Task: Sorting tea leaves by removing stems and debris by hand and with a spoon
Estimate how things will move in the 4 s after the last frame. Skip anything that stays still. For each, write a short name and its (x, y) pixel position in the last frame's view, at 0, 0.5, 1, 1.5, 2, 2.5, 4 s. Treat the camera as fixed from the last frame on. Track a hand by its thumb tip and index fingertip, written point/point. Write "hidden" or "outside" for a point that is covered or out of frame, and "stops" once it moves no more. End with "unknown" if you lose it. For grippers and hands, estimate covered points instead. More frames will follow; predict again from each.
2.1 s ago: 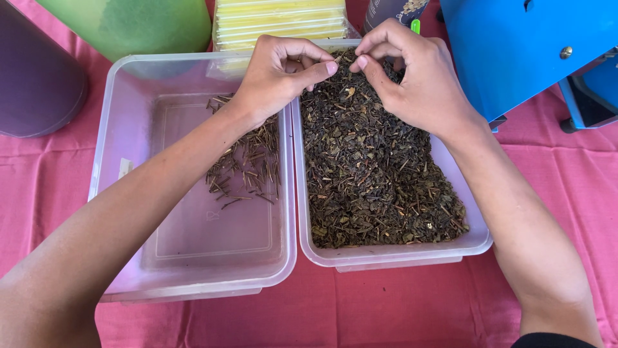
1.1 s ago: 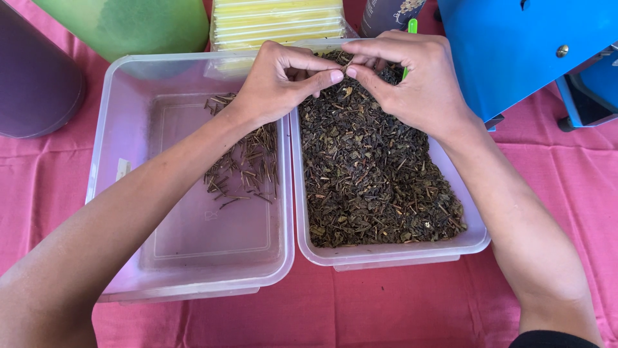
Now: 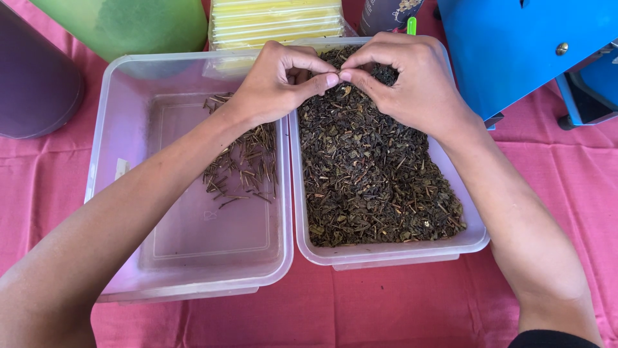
green plastic spoon: (409, 41) (412, 73) (414, 63) (421, 56) (423, 57) (418, 64) (402, 85)
left hand: (342, 80)/(341, 84) (338, 76)/(341, 76) (337, 75)/(339, 74) (338, 74)/(338, 75) (339, 74)/(339, 72) (340, 69)/(337, 72) (338, 67)/(335, 71)
right hand: (338, 72)/(344, 71) (404, 68)/(419, 57) (409, 70)/(413, 7) (427, 28)/(442, 44) (429, 36)/(430, 44) (420, 46)/(424, 62) (387, 70)/(396, 84)

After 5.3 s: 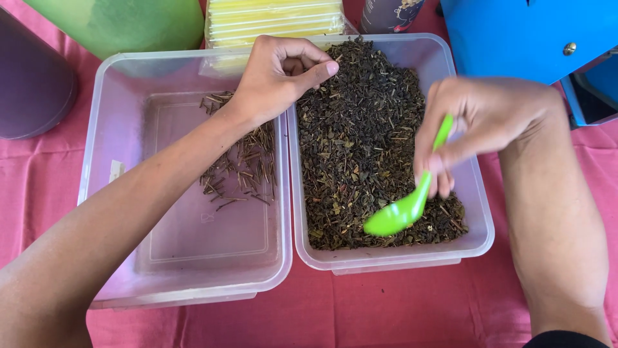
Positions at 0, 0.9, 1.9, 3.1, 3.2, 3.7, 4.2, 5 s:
green plastic spoon: (417, 196) (369, 156) (446, 74) (384, 56) stops
thin brown tea stem: (337, 60) (337, 59) (336, 58) (338, 62) (338, 64) (340, 73) hidden hidden
thin brown tea stem: hidden hidden hidden hidden hidden (357, 63) (344, 86) (343, 81)
left hand: (339, 67)/(335, 72) (339, 67)/(334, 74) (340, 67)/(335, 74) (340, 71)/(337, 72) (342, 71)/(338, 70) (342, 80)/(338, 81) (342, 94)/(341, 86) (343, 88)/(341, 83)
right hand: (433, 174)/(416, 182) (376, 148)/(371, 155) (440, 21)/(459, 53) (365, 99)/(362, 89) (354, 111)/(357, 83) (360, 65)/(367, 67) (348, 87)/(351, 85) (344, 86)/(345, 82)

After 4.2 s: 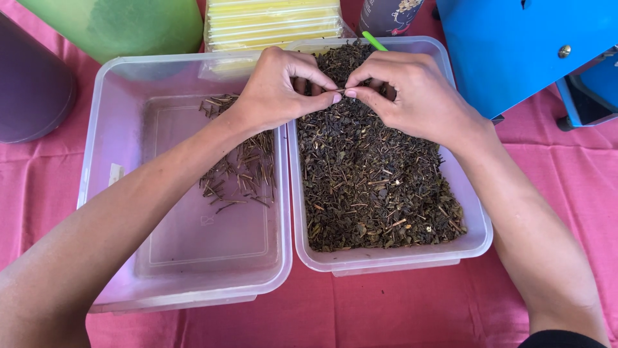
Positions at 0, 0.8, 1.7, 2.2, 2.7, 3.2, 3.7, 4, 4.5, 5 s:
thin brown tea stem: (343, 90) (342, 86) (343, 93) (346, 93) (282, 101) hidden hidden hidden hidden hidden
left hand: (341, 98)/(340, 90) (342, 92)/(340, 88) (342, 102)/(344, 92) (341, 98)/(339, 99) (280, 111)/(277, 113) (253, 125)/(267, 120) (269, 129)/(283, 121) (284, 109)/(293, 109) (304, 108)/(314, 119) (345, 77)/(348, 74)
right hand: (347, 91)/(350, 89) (343, 90)/(345, 87) (349, 94)/(349, 97) (350, 100)/(349, 98) (291, 103)/(287, 106) (291, 144)/(278, 138) (288, 143)/(286, 146) (314, 118)/(303, 124) (329, 139)/(329, 136) (345, 74)/(340, 69)

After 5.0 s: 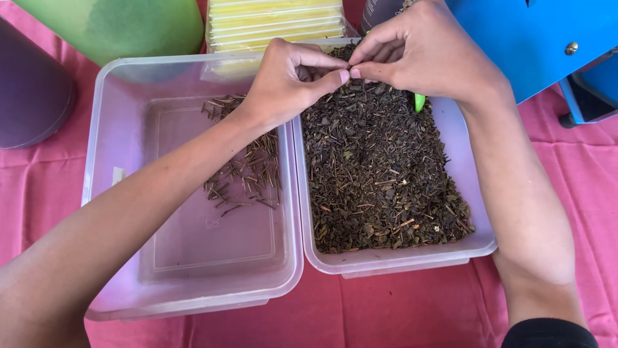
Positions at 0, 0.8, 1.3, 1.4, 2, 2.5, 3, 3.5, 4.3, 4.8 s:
left hand: (352, 75)/(355, 73) (353, 78)/(346, 66) (342, 78)/(341, 74) (339, 75)/(338, 71) (343, 65)/(339, 69) (342, 69)/(338, 67) (342, 66)/(336, 65) (343, 79)/(342, 73) (344, 77)/(345, 60) (340, 76)/(334, 70)
right hand: (352, 73)/(347, 68) (349, 66)/(347, 57) (341, 61)/(344, 59) (342, 64)/(341, 58) (345, 68)/(346, 63) (351, 72)/(343, 56) (342, 77)/(339, 63) (347, 66)/(344, 61) (339, 76)/(341, 76) (380, 21)/(411, 34)

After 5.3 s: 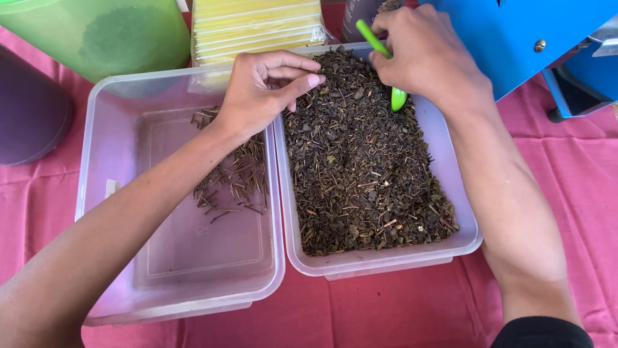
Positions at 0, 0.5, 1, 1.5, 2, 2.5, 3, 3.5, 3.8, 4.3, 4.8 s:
green plastic spoon: (390, 66) (386, 55) (381, 42) (378, 58) (394, 66) (393, 74) (385, 91) (380, 103) (381, 91) (343, 194) (340, 160)
left hand: (322, 81)/(321, 71) (321, 85)/(319, 80) (323, 91)/(322, 89) (322, 96)/(322, 95) (322, 98)/(323, 95) (322, 98)/(323, 96) (322, 96)/(322, 91) (315, 81)/(316, 75) (315, 80)/(316, 74) (316, 81)/(317, 77) (319, 85)/(320, 81)

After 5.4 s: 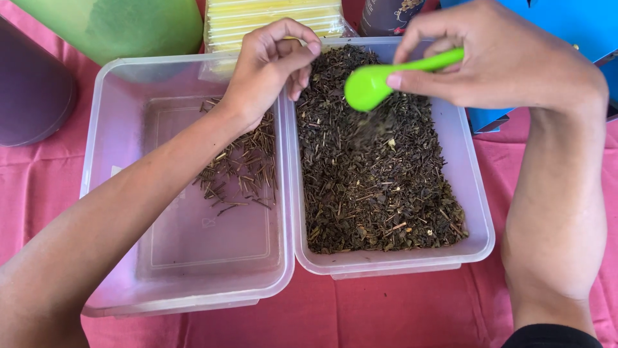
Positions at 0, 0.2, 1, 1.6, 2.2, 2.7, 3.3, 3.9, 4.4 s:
green plastic spoon: (394, 75) (349, 54) (359, 71) (446, 142) (398, 122) (405, 92) (406, 107) stops
left hand: (316, 53)/(318, 51) (301, 31)/(293, 31) (318, 50)/(312, 47) (320, 52)/(316, 53) (318, 52)/(314, 53) (322, 60)/(322, 60) (325, 63)/(326, 60) (327, 66)/(327, 64) (332, 74)/(332, 76)
right hand: (393, 88)/(394, 80) (355, 56)/(341, 50) (365, 74)/(346, 75) (452, 132)/(440, 142) (398, 120)/(398, 129) (404, 105)/(400, 101) (353, 73)/(333, 54) (361, 85)/(359, 83) (368, 52)/(374, 57)

